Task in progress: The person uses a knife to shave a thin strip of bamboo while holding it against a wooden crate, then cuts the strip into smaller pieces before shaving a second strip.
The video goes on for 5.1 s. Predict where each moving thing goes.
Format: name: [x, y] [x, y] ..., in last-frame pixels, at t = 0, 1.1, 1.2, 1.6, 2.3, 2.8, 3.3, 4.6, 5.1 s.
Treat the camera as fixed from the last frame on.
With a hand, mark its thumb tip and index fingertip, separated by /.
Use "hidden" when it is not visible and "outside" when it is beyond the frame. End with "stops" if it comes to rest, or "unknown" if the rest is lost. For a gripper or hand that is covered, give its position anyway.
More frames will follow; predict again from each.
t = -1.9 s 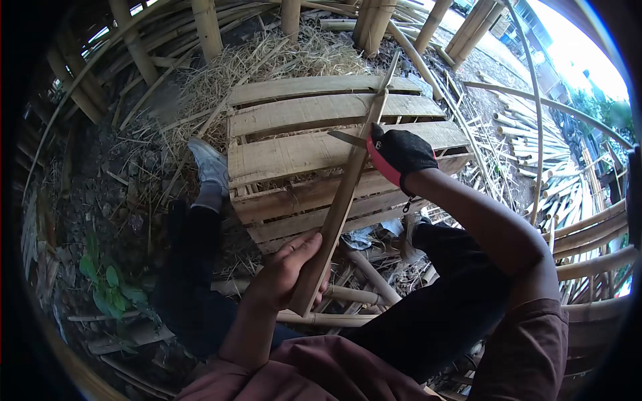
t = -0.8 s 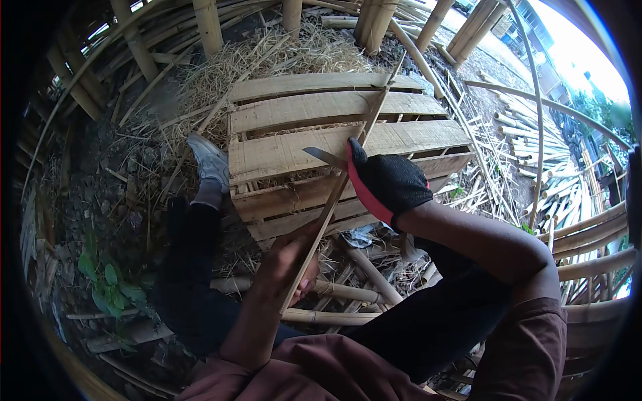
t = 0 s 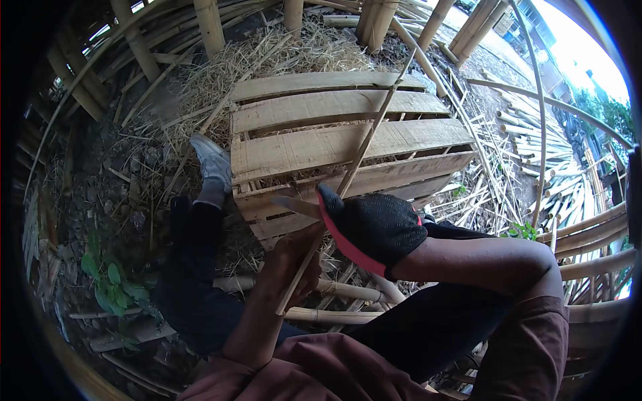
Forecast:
knife with pink handle: [316, 212] [357, 168] [350, 169] [319, 210] [373, 88] [300, 198] [274, 243] [293, 262] [422, 23]
long flat bamboo strip: [344, 186] [356, 126] [356, 122] [328, 114] [268, 96] [299, 81] [309, 95] [274, 109] [278, 152]
thin bamboo sliver: hidden hidden hidden hidden [217, 216] [254, 281] [239, 300] [154, 292] hidden
left hand: [307, 226]/[328, 219] [367, 93]/[376, 104] [366, 88]/[377, 98] [339, 74]/[349, 81] [259, 56]/[272, 58] [295, 64]/[311, 71] [306, 74]/[319, 85] [274, 99]/[284, 100] [271, 140]/[286, 139]
right hand: [340, 216]/[329, 175] [380, 152]/[375, 151] [378, 152]/[371, 146] [345, 218]/[325, 179] [405, 123]/[372, 78] [312, 224]/[319, 187] [301, 233]/[293, 223] [345, 204]/[347, 188] [415, 30]/[424, 32]

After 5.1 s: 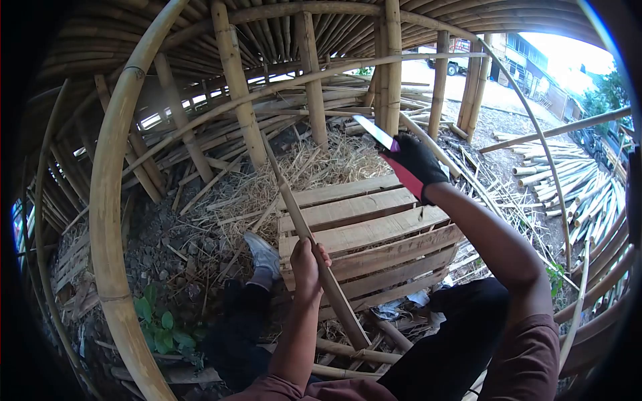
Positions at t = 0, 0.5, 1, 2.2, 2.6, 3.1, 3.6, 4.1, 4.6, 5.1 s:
knife with pink handle: [386, 140] [346, 257] [358, 247] [411, 198] [431, 195] [421, 205] [389, 244] [355, 257] [342, 248] [330, 280]
long flat bamboo strip: [309, 244] [317, 212] [312, 183] [343, 277] [378, 270] [368, 243] [356, 286] [341, 289] [332, 282] [334, 284]
left hand: [304, 236]/[314, 235] [319, 216]/[330, 221] [335, 211]/[342, 212] [360, 261]/[353, 267] [403, 245]/[396, 251] [390, 222]/[378, 237] [363, 285]/[359, 293] [336, 285]/[342, 302] [318, 292]/[328, 310] [323, 297]/[332, 316]
right hand: [381, 149]/[392, 145] [346, 276]/[354, 272] [356, 261]/[361, 250] [419, 191]/[415, 191] [440, 193]/[437, 189] [429, 200]/[426, 198] [396, 232]/[389, 222] [360, 257]/[362, 246] [351, 257]/[355, 247] [335, 282]/[353, 280]

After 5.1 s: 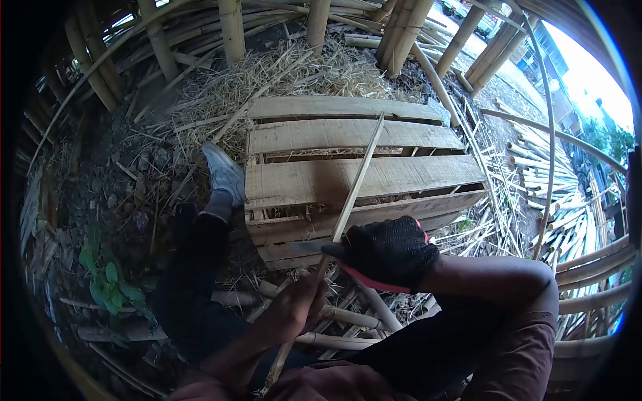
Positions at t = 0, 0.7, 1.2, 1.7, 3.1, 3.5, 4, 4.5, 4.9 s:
knife with pink handle: [326, 248] [347, 268] [327, 244] [362, 165] [381, 117] [451, 104] [331, 247] [368, 200] [420, 133]
long flat bamboo strip: [329, 253] [336, 252] [334, 249] [331, 243] [333, 238] [328, 248] [329, 244] [326, 242] [344, 260]
left hand: [311, 271]/[322, 300] [321, 278]/[326, 297] [320, 272]/[327, 294] [318, 268]/[325, 291] [318, 260]/[326, 286] [311, 268]/[314, 292] [311, 279]/[313, 295] [313, 243]/[323, 269] [329, 263]/[334, 288]
right hand: [336, 256]/[358, 251] [339, 241]/[362, 251] [340, 228]/[361, 230] [367, 155]/[387, 171] [384, 122]/[403, 121] [442, 83]/[454, 101] [336, 257]/[363, 240] [373, 220]/[399, 199] [424, 125]/[447, 160]

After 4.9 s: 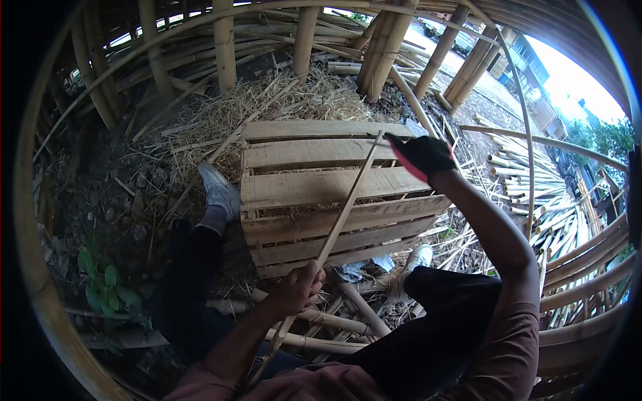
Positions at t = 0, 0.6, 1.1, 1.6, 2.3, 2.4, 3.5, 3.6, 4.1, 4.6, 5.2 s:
knife with pink handle: [386, 144] [334, 237] [351, 194] [334, 213] [328, 219] [359, 163] [445, 114] [425, 123] [444, 132] [377, 167] [426, 132]
long flat bamboo strip: [325, 255] [330, 246] [327, 245] [326, 244] [326, 240] [324, 241] [327, 242] stops
left hand: [312, 256]/[318, 280] [318, 259]/[322, 281] [311, 255]/[320, 278] [314, 254]/[316, 274] [308, 264]/[313, 284] [305, 264]/[314, 286] [306, 269]/[311, 288] [308, 268]/[312, 287] [317, 277]/[313, 286] [321, 282]/[312, 288] [310, 276]/[312, 292]
right hand: [388, 137]/[413, 166] [348, 227]/[343, 215] [362, 182]/[364, 183] [346, 204]/[359, 210] [348, 203]/[352, 200] [370, 158]/[374, 156] [440, 99]/[449, 122] [417, 114]/[431, 140] [439, 117]/[448, 136] [384, 166]/[401, 178] [419, 120]/[436, 137]

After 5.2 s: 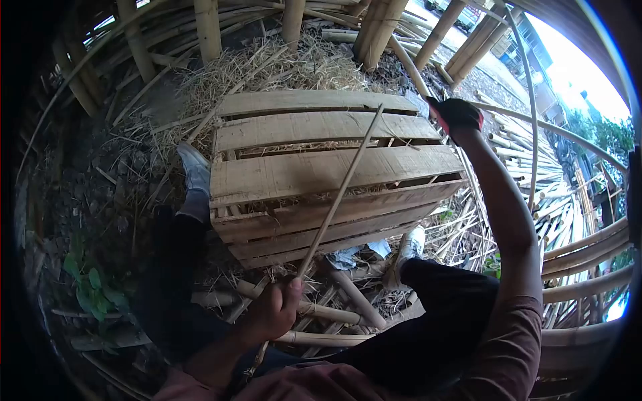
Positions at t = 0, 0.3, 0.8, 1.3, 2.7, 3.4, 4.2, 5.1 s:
knife with pink handle: [433, 108] [328, 226] [323, 215] [336, 234] [388, 106] [373, 116] [315, 211] [326, 220]
long flat bamboo strip: [317, 241] [314, 240] [313, 248] [318, 247] [320, 239] [309, 253] [310, 251] [314, 249]
left hand: [296, 279]/[299, 293] [288, 273]/[299, 299] [292, 275]/[298, 294] [302, 282]/[299, 292] [291, 272]/[296, 299] [287, 261]/[289, 294] [287, 257]/[290, 291] [290, 270]/[293, 301]
right hand: [426, 94]/[443, 114] [344, 215]/[353, 212] [340, 205]/[372, 219] [343, 239]/[366, 228] [403, 109]/[396, 127] [388, 98]/[395, 131] [327, 191]/[340, 194] [335, 210]/[338, 182]

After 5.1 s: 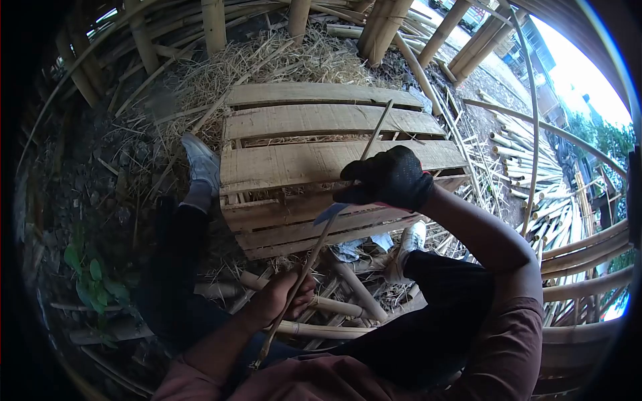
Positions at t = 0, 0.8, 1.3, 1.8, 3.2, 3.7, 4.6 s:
knife with pink handle: [336, 209] [311, 248] [306, 250] [355, 146] [411, 87] [309, 212] [322, 240]
long flat bamboo strip: [323, 238] [318, 233] [312, 238] [308, 238] [310, 229] [307, 229] [322, 238]
left hand: [300, 258]/[301, 290] [292, 254]/[293, 285] [291, 251]/[294, 281] [290, 250]/[292, 276] [281, 250]/[280, 284] [277, 246]/[289, 283] [293, 255]/[298, 289]
right hand: [345, 199]/[348, 172] [324, 264]/[336, 242] [319, 261]/[325, 237] [362, 160]/[375, 157] [407, 87]/[418, 96] [322, 223]/[315, 207] [326, 255]/[341, 234]

